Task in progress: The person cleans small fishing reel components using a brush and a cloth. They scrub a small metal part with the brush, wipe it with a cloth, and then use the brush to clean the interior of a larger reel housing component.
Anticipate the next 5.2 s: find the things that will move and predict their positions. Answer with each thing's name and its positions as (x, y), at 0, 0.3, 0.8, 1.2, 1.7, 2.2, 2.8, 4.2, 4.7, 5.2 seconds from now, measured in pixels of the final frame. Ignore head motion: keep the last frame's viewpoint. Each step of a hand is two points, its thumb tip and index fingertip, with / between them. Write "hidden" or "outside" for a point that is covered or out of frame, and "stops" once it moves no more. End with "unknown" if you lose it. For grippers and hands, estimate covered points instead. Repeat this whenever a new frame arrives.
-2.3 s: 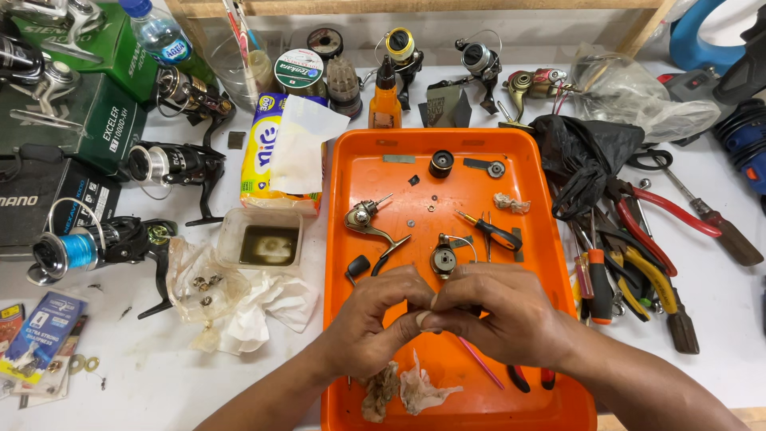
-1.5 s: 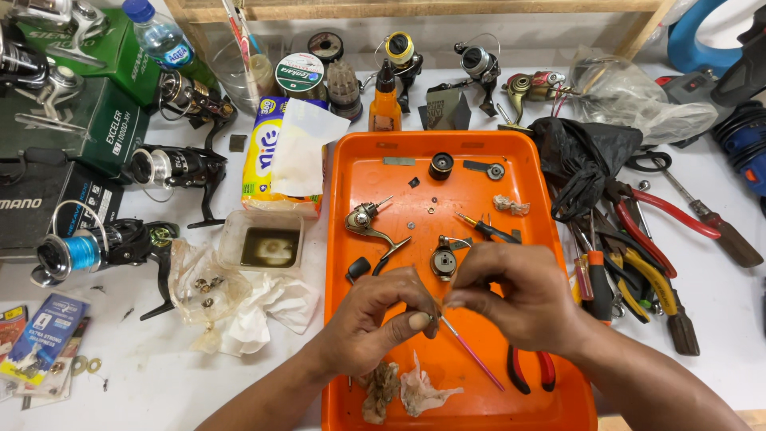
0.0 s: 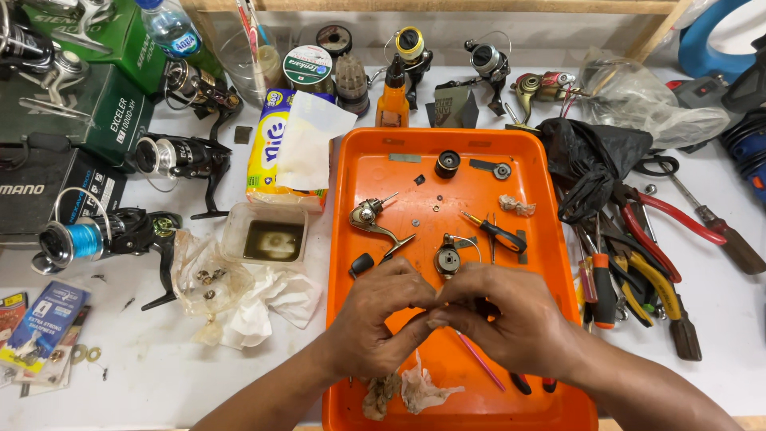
small metal reel part: hidden hidden hidden hidden (441, 306) (444, 317) (449, 318) (441, 323) (448, 316) (447, 321)
small dark piece of sandpaper: hidden hidden hidden hidden (446, 315) (446, 318) (454, 319) hidden (461, 311) (451, 317)
right hand: (437, 314)/(442, 301) (438, 317)/(452, 302) (434, 317)/(443, 304) (440, 306)/(447, 291) (449, 295)/(454, 287) (452, 309)/(453, 297) (462, 317)/(459, 315) (441, 329)/(461, 319) (465, 311)/(477, 301) (448, 322)/(468, 309)

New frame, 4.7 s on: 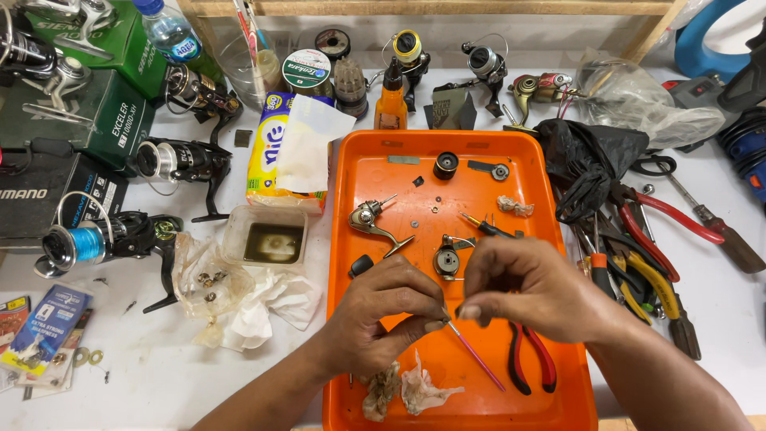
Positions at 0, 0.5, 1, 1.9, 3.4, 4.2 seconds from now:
small dark piece of sandpaper: (458, 311) (449, 318) hidden hidden hidden (438, 320)
right hand: (462, 312)/(475, 302) (446, 323)/(465, 309) (444, 324)/(462, 316) (443, 336)/(456, 322) (435, 322)/(457, 312) (437, 326)/(457, 312)

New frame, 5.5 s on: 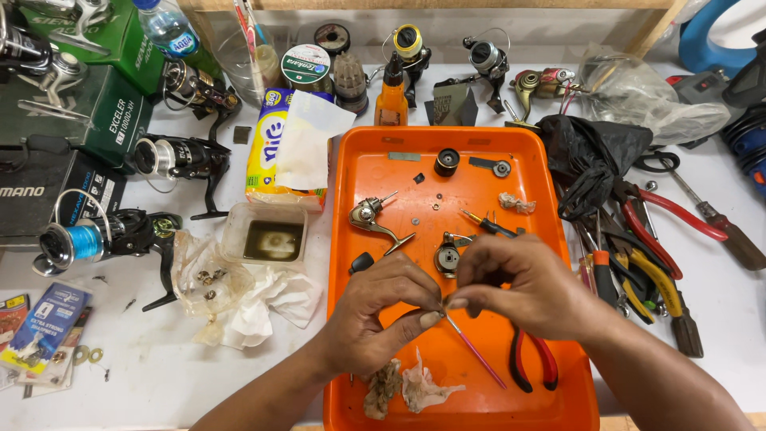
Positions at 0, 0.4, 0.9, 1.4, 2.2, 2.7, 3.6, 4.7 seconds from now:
small dark piece of sandpaper: (446, 300) (438, 322) (444, 309) (450, 305) (460, 298) hidden hidden hidden
right hand: (451, 301)/(463, 292) (438, 327)/(455, 315) (442, 313)/(461, 303) (438, 320)/(459, 312) (462, 306)/(471, 287) (441, 335)/(457, 317) (444, 325)/(459, 299) (437, 329)/(450, 310)

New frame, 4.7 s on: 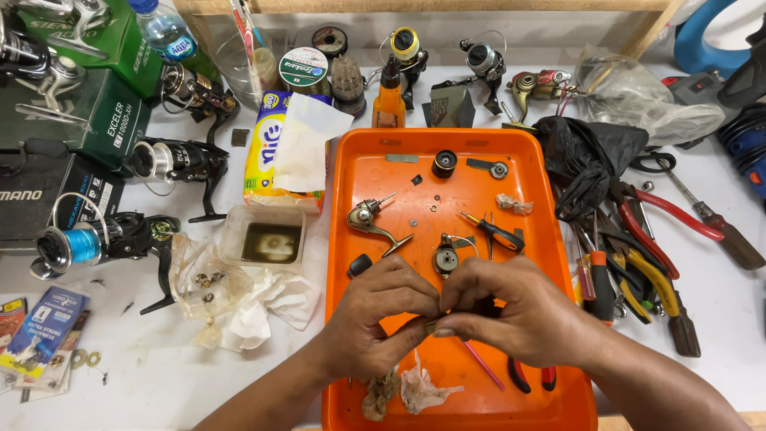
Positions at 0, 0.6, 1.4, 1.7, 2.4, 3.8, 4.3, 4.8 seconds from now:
small dark piece of sandpaper: hidden hidden (440, 337) (445, 327) hidden (441, 313) (447, 322) (451, 311)
right hand: (435, 329)/(448, 310) (435, 332)/(448, 311) (440, 335)/(448, 303) (444, 323)/(453, 296) (439, 333)/(457, 325) (440, 318)/(463, 310) (445, 322)/(463, 310) (450, 311)/(469, 303)

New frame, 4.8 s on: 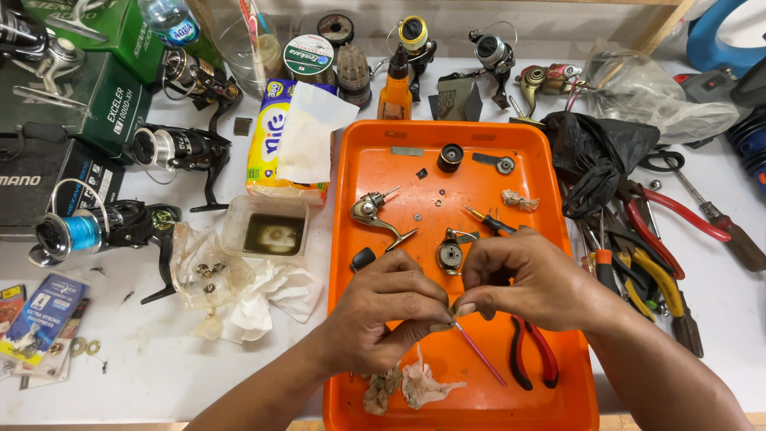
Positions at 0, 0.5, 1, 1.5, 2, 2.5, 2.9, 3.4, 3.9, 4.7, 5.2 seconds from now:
left hand: (449, 317)/(454, 324) (451, 318)/(448, 320) (450, 317)/(447, 329) (450, 315)/(448, 318) (446, 307)/(441, 313) (445, 308)/(447, 316) (447, 310)/(447, 319) (447, 313)/(449, 321) (450, 316)/(447, 321) (450, 320)/(450, 329) (450, 320)/(450, 328)
right hand: (455, 307)/(474, 299) (454, 324)/(465, 313) (449, 329)/(461, 307) (448, 331)/(461, 323) (467, 324)/(461, 322) (448, 320)/(462, 313) (446, 327)/(464, 312) (447, 326)/(467, 314) (445, 333)/(462, 318) (453, 325)/(472, 309) (450, 330)/(471, 311)

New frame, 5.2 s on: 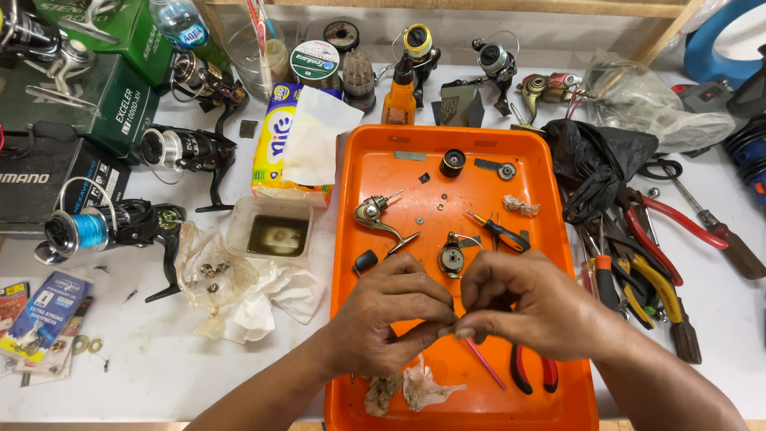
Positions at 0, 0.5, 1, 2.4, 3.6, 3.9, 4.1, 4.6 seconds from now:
small dark piece of sandpaper: hidden hidden (462, 322) hidden hidden hidden hidden (462, 304)
right hand: (454, 330)/(474, 311) (449, 333)/(469, 314) (465, 326)/(481, 305) (450, 322)/(470, 307) (454, 325)/(461, 311) (453, 325)/(462, 314) (454, 322)/(467, 310) (469, 298)/(478, 291)

